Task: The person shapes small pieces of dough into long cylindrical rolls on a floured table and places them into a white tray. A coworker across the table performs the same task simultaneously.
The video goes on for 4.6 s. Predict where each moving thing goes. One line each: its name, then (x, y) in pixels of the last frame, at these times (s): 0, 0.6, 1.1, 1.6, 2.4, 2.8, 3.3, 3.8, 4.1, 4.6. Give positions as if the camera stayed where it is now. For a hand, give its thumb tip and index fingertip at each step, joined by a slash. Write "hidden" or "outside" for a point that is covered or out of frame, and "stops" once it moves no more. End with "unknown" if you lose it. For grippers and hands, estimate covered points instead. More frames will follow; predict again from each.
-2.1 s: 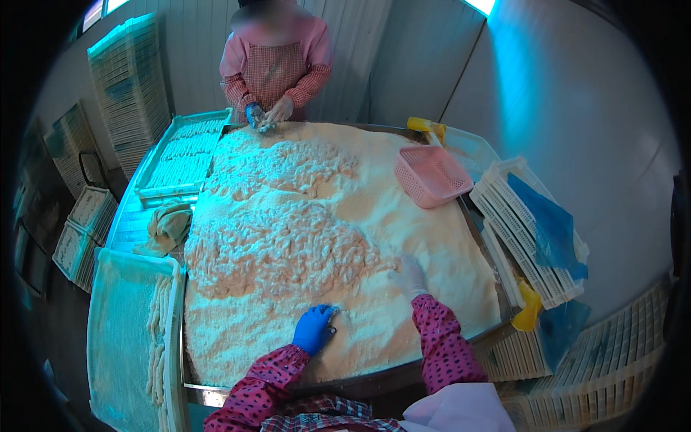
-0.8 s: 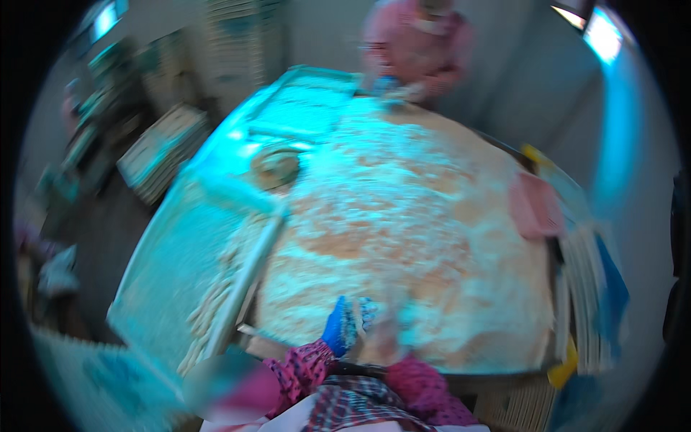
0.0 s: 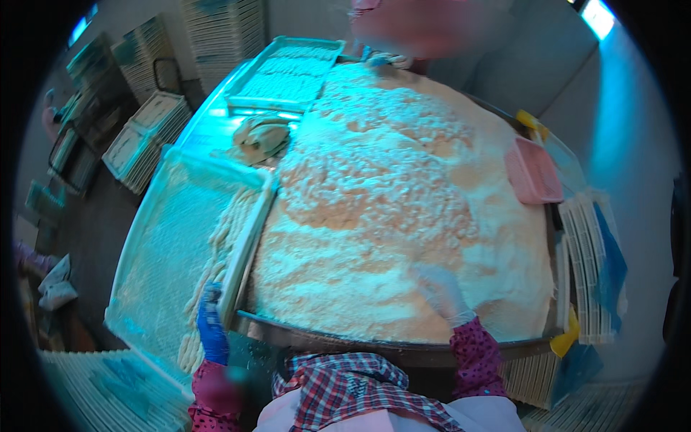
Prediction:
floured dough roll: (411, 272) (415, 278) (366, 282) (176, 240) hidden hidden hidden hidden hidden hidden
floured dough roll: hidden hidden hidden (420, 219) (390, 280) (396, 268) (370, 277) (361, 269) (362, 269) (375, 276)
left hand: (218, 306)/(213, 288) (382, 282)/(390, 266) (362, 267)/(372, 258) (179, 254)/(180, 244) (205, 285)/(204, 269) (374, 290)/(384, 268) (361, 291)/(368, 272) (349, 281)/(358, 267) (348, 278)/(356, 266) (351, 291)/(360, 262)
right hand: (426, 284)/(425, 265) (436, 290)/(441, 275) (394, 255)/(403, 231) (416, 220)/(423, 209) (403, 285)/(399, 269) (435, 262)/(440, 251) (453, 259)/(459, 257) (440, 282)/(446, 274) (424, 283)/(437, 267) (419, 296)/(427, 277)

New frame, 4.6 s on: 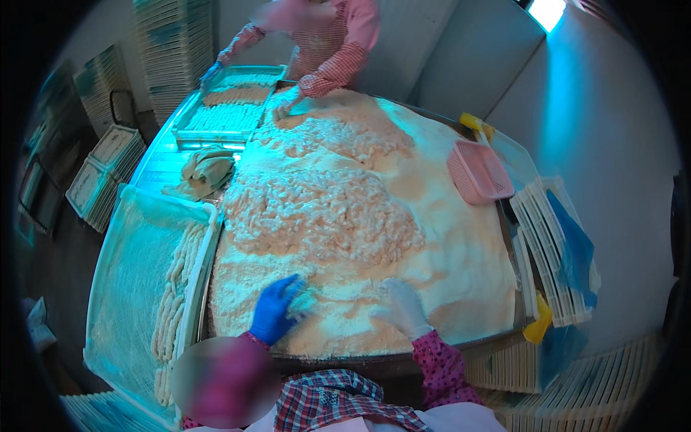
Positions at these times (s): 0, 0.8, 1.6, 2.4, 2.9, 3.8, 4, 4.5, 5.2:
floured dough roll: (324, 294) (341, 317) (153, 318) hidden hidden hidden hidden hidden hidden
floured dough roll: hidden hidden (394, 234) (347, 290) (339, 309) (180, 245) hidden hidden hidden
floured dough roll: hidden hidden hidden hidden hidden (412, 240) (375, 265) (355, 289) (326, 295)
left hand: (304, 311)/(306, 282) (336, 290)/(348, 287) (135, 307)/(146, 303) (324, 299)/(330, 282) (341, 287)/(351, 281) (170, 231)/(180, 233) (176, 253)/(175, 244) (319, 308)/(325, 289) (302, 278)/(315, 263)
right hand: (372, 307)/(376, 287) (354, 291)/(362, 264) (388, 238)/(393, 233) (360, 304)/(362, 284) (341, 292)/(350, 264) (406, 241)/(410, 237) (384, 275)/(386, 264) (374, 301)/(379, 287) (322, 301)/(318, 265)

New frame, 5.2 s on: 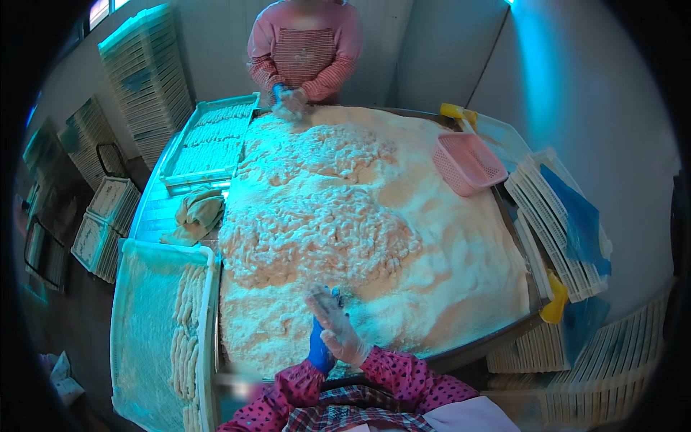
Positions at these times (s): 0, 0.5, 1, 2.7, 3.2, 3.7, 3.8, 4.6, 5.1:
floured dough roll: (327, 320) (160, 266) hidden hidden hidden hidden hidden hidden hidden
floured dough roll: hidden (403, 237) (382, 251) (338, 329) (130, 333) (166, 367) stops
floured dough roll: hidden hidden hidden hidden (379, 242) (356, 309) (351, 308) (305, 304) (304, 317)
left hand: (302, 307)/(313, 290) (163, 276)/(167, 271) (188, 286)/(181, 273) (323, 314)/(335, 307) (148, 336)/(152, 329) (196, 347)/(184, 329) (247, 341)/(235, 319) (308, 310)/(309, 293) (296, 314)/(302, 306)
right hand: (321, 328)/(313, 293) (397, 242)/(401, 237) (385, 277)/(388, 268) (333, 306)/(333, 282) (375, 244)/(379, 240) (362, 315)/(362, 305) (356, 312)/(357, 298) (381, 299)/(378, 291) (364, 306)/(361, 294)

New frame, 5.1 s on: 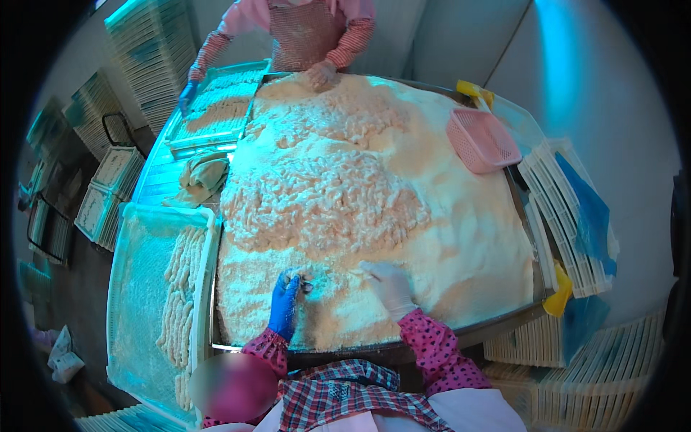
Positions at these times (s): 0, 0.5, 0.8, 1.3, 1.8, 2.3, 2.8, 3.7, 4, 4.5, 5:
floured dough roll: (306, 283) (328, 302) (334, 308) (321, 298) (316, 286) (337, 305) (261, 330) hidden hidden hidden hidden
floured dough roll: hidden hidden hidden hidden hidden hidden hidden (322, 282) (345, 279) (303, 282) (260, 284)
left hand: (297, 280)/(304, 272) (300, 282)/(314, 257) (322, 299)/(332, 279) (300, 289)/(316, 277) (312, 276)/(330, 262) (331, 323)/(329, 276) (233, 319)/(252, 307) (312, 299)/(309, 270) (321, 289)/(330, 276) (208, 216)/(205, 200) (268, 292)/(269, 275)
right hand: (368, 276)/(365, 263) (356, 301)/(351, 272) (328, 294)/(322, 261) (351, 291)/(360, 258) (333, 315)/(330, 298) (330, 334)/(331, 298) (348, 282)/(354, 266) (341, 316)/(338, 305) (380, 294)/(377, 283) (266, 301)/(264, 294) (370, 272)/(367, 255)

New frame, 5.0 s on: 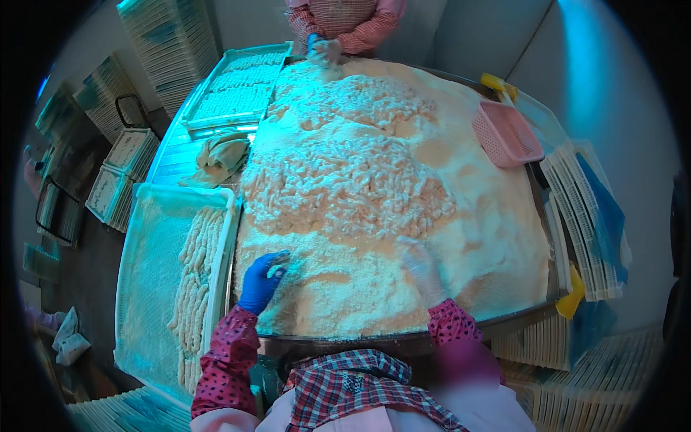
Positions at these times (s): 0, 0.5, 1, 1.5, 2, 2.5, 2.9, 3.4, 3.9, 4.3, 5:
floured dough roll: (283, 267) (316, 268) (344, 283) (347, 293) (323, 291) (156, 336) hidden hidden hidden hidden hidden
floured dough roll: hidden hidden hidden hidden hidden (356, 199) (362, 199) (374, 259) (375, 253) (344, 271) (192, 220)
left hand: (291, 275)/(293, 258) (308, 255)/(311, 244) (324, 267)/(339, 255) (336, 288)/(346, 266) (307, 290)/(314, 268) (150, 336)/(161, 325) (166, 340)/(168, 326) (350, 289)/(360, 259) (376, 262)/(375, 254) (340, 256)/(353, 247) (184, 214)/(195, 211)
right hand: (397, 260)/(395, 242) (392, 265)/(388, 248) (364, 269)/(362, 261) (345, 280)/(337, 248) (323, 289)/(322, 252) (357, 206)/(358, 196) (353, 209)/(354, 204) (381, 289)/(384, 260) (401, 256)/(404, 238) (341, 256)/(351, 215) (438, 190)/(442, 188)

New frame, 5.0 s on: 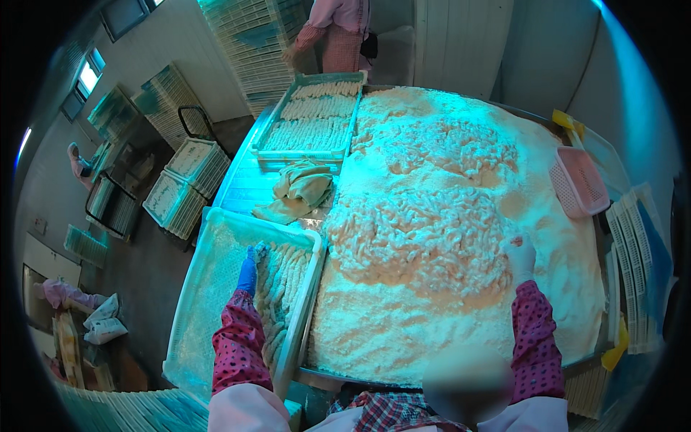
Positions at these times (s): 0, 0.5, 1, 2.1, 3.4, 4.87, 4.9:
floured dough roll: (516, 242) (429, 323) (413, 323) (207, 302) hidden hidden hidden
floured dough roll: hidden hidden hidden (503, 243) (465, 308) (442, 316) (442, 315)
left hand: (252, 247)/(263, 244) (378, 325)/(376, 297) (401, 337)/(408, 322) (224, 299)/(234, 292) (455, 329)/(464, 309) (422, 335)/(429, 316) (425, 334)/(431, 317)
right hand: (509, 242)/(514, 240) (470, 342)/(480, 326) (499, 327)/(513, 315) (504, 245)/(510, 238) (489, 288)/(494, 276) (472, 330)/(474, 314) (473, 327)/(477, 311)

